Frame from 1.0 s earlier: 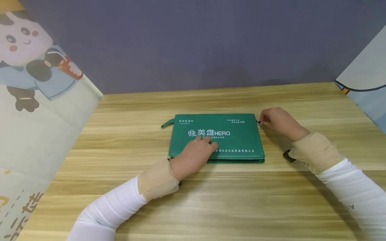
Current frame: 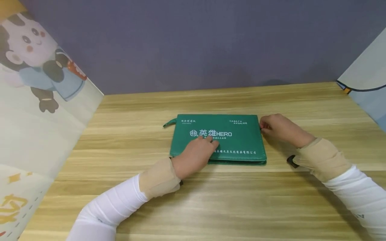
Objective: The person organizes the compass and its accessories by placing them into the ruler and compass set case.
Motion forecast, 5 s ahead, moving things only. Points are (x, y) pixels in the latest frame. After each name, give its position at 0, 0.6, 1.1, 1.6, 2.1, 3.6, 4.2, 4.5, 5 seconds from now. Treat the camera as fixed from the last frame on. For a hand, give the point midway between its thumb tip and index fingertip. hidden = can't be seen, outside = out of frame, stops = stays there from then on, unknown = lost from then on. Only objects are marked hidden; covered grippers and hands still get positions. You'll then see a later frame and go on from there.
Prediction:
green zippered compass set case: (218, 138) (218, 129) (218, 129) (218, 129) (218, 129) (218, 129) (219, 127) stops
left hand: (215, 149) (219, 138) (220, 138) (220, 137) (221, 137) (218, 139) (203, 131) (205, 137) (215, 149)
right hand: (264, 131) (260, 115) (261, 116) (263, 118) (269, 132) (242, 154) (252, 145) (255, 133) (251, 118)

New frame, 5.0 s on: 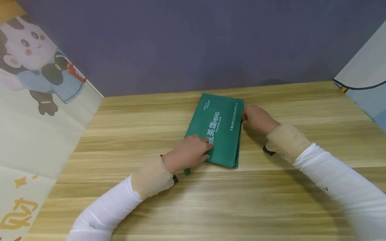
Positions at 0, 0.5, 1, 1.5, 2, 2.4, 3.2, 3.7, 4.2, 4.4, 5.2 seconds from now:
left hand: (212, 153) (215, 140) stops
right hand: (250, 121) (245, 117) (245, 117) (245, 121) (248, 132) (251, 142) (256, 163) (251, 166) (239, 170) (231, 170) (222, 169)

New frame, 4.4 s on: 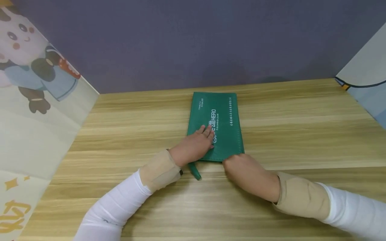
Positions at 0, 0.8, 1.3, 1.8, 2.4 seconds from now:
right hand: (232, 171) (223, 169) (229, 166) (233, 167) (218, 169)

